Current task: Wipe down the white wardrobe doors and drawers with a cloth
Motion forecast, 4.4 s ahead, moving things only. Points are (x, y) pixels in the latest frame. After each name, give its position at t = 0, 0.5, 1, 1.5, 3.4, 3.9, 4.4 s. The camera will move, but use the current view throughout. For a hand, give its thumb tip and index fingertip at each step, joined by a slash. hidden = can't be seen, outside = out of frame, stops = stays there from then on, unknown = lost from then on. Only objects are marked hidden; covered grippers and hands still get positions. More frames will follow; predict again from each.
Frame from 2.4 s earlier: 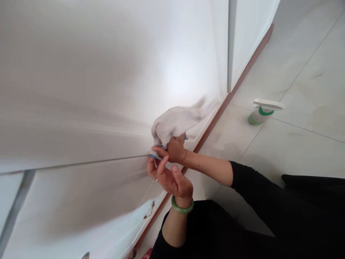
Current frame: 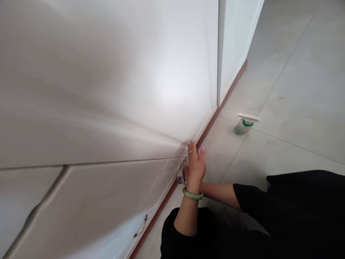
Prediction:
grey and blue cleaning cloth: (217, 125) (211, 144) (206, 128) (211, 77) (207, 112) (209, 109) (210, 108)
white and green spray bottle: (244, 125) (244, 125) (244, 125) (244, 125) (260, 56) (270, 39) (259, 76)
left hand: (203, 148)/(195, 141) (214, 137)/(204, 124) (205, 125)/(192, 117) (222, 80)/(212, 76) (217, 112)/(219, 108) (217, 110)/(219, 108) (220, 108)/(220, 107)

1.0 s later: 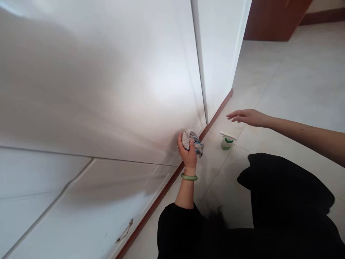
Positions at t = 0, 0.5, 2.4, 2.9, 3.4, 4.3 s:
grey and blue cleaning cloth: (192, 142) (199, 104) (199, 128) (200, 126) (201, 125) (221, 57)
white and green spray bottle: (227, 141) (227, 141) (235, 92) (243, 82) (238, 104) (241, 102)
left hand: (191, 139)/(182, 132) (206, 107)/(200, 103) (206, 129)/(209, 126) (207, 128)/(209, 126) (209, 125)/(210, 124) (220, 59)/(227, 47)
right hand: (230, 121)/(225, 120) (230, 150)/(218, 138) (226, 87)/(223, 88) (235, 73)/(233, 77) (229, 102)/(228, 103) (236, 95)/(233, 98)

